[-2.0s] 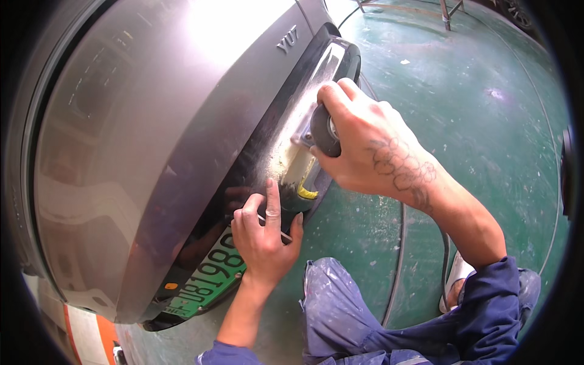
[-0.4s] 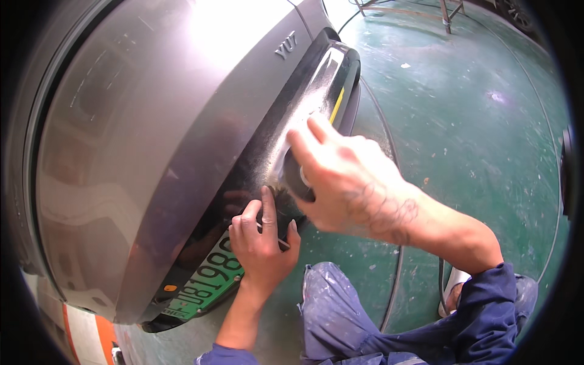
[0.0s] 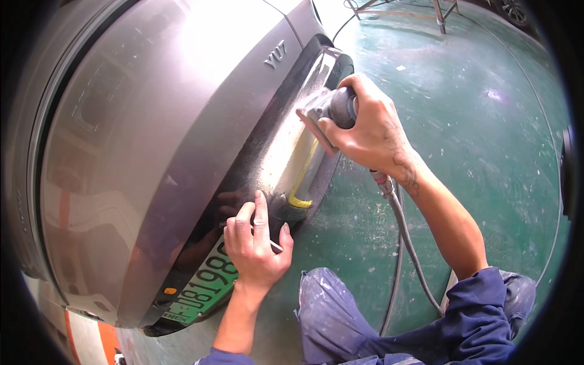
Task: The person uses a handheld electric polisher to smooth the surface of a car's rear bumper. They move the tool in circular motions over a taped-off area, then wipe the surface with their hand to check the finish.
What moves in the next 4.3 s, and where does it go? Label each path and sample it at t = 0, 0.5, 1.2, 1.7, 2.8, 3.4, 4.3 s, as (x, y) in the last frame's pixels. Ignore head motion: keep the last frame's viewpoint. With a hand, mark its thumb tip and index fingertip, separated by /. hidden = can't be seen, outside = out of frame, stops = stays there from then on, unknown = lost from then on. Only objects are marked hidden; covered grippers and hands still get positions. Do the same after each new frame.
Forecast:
handheld power sander with hose: (330, 111) (321, 100) (313, 114) (312, 114) (316, 163) (331, 130) (295, 169)
right hand: (321, 120)/(343, 97) (320, 118)/(327, 87) (310, 132)/(321, 98) (312, 130)/(320, 100) (311, 177)/(328, 138) (324, 144)/(344, 112) (290, 180)/(311, 138)

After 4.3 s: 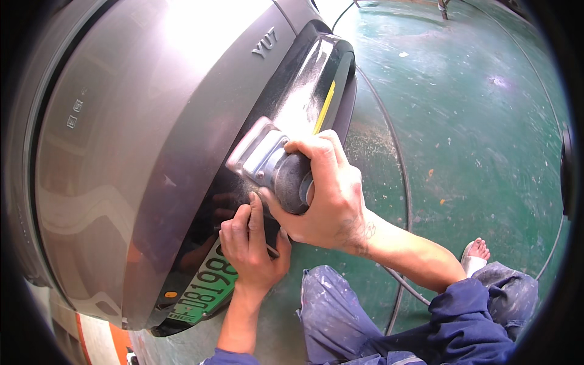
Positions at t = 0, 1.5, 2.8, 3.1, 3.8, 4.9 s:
handheld power sander with hose: (278, 171) (304, 161) (310, 190) (310, 190) (321, 167) (314, 172)
left hand: (281, 229)/(254, 195) (275, 235)/(247, 199) (272, 236)/(245, 198) (274, 236)/(246, 197) (273, 237)/(246, 198) (279, 233)/(254, 193)
right hand: (275, 182)/(294, 136) (297, 171)/(324, 131) (303, 209)/(323, 178) (302, 212)/(322, 180) (311, 185)/(335, 155) (299, 191)/(331, 155)

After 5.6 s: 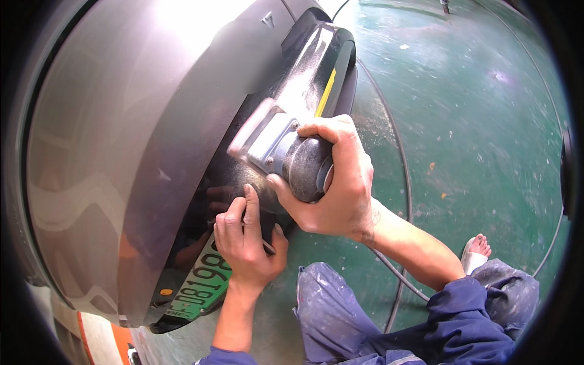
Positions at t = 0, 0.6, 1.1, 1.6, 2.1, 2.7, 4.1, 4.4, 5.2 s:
handheld power sander with hose: (287, 156) (282, 143) (316, 122) (280, 185) (286, 157) (316, 121) (318, 101) (313, 92) (313, 82)
white cigarette: (268, 246) (263, 247) (249, 246) stops
left hand: (275, 227)/(249, 187) (271, 227)/(243, 190) (260, 231)/(233, 193) (260, 230)/(232, 193) (256, 231)/(229, 193) stops
right hand: (280, 174)/(306, 123) (273, 168)/(296, 120) (306, 136)/(334, 100) (273, 201)/(299, 162) (277, 177)/(304, 139) (306, 132)/(333, 107) (307, 114)/(336, 85) (302, 107)/(329, 74) (305, 101)/(331, 66)

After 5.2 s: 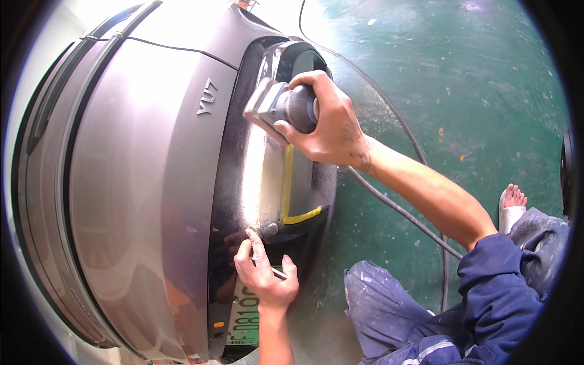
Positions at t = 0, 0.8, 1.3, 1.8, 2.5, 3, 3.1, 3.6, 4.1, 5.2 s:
handheld power sander with hose: (285, 108) (299, 167) (302, 186) (290, 164) (289, 124) (284, 198) (282, 161) (274, 175) (280, 150) (283, 202)
right hand: (284, 127)/(295, 85) (297, 182)/(307, 145) (301, 198)/(307, 161) (288, 183)/(297, 142) (287, 137)/(299, 99) (286, 212)/(290, 175) (283, 177)/(289, 136) (276, 193)/(281, 149) (277, 169)/(289, 124) (288, 215)/(284, 182)

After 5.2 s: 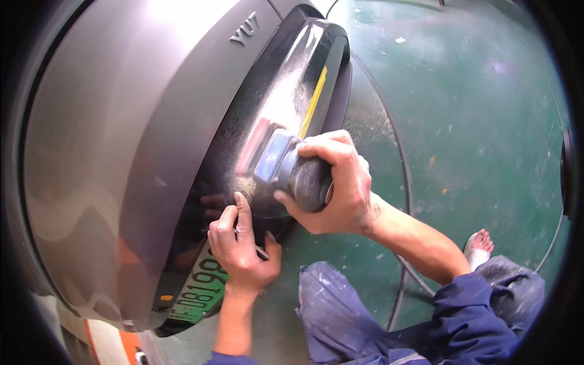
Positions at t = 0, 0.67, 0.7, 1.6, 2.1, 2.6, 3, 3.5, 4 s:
handheld power sander with hose: (290, 170) (311, 178) (313, 180) (315, 185) (318, 182) (317, 149) (321, 125) (323, 120) (316, 126)
right hand: (286, 188)/(306, 146) (305, 194)/(320, 163) (307, 194)/(322, 164) (308, 204)/(324, 176) (310, 201)/(327, 175) (308, 167)/(332, 129) (311, 143)/(336, 103) (312, 136)/(336, 98) (306, 141)/(329, 99)

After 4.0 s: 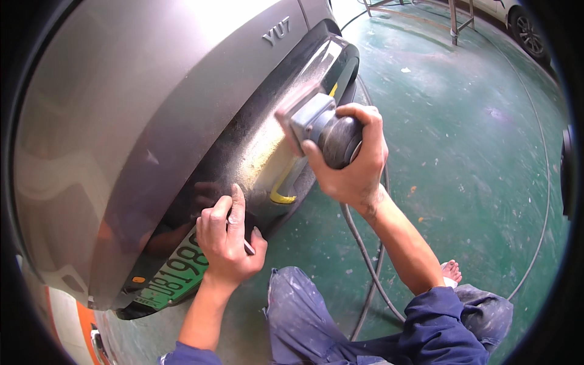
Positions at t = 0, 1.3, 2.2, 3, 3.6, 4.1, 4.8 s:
handheld power sander with hose: (323, 131) (290, 179) (290, 176) (300, 170) (308, 151) (330, 100) (322, 119)
white cigarette: (248, 246) (238, 247) (231, 250) (233, 246) stops
left hand: (252, 230)/(237, 187) (245, 234)/(225, 190) (241, 234)/(219, 192) (244, 232)/(222, 189) stops
right hand: (309, 143)/(343, 110) (280, 198)/(307, 158) (275, 195)/(310, 161) (286, 182)/(319, 157) (296, 161)/(329, 137) (324, 103)/(352, 85) (307, 133)/(342, 106)

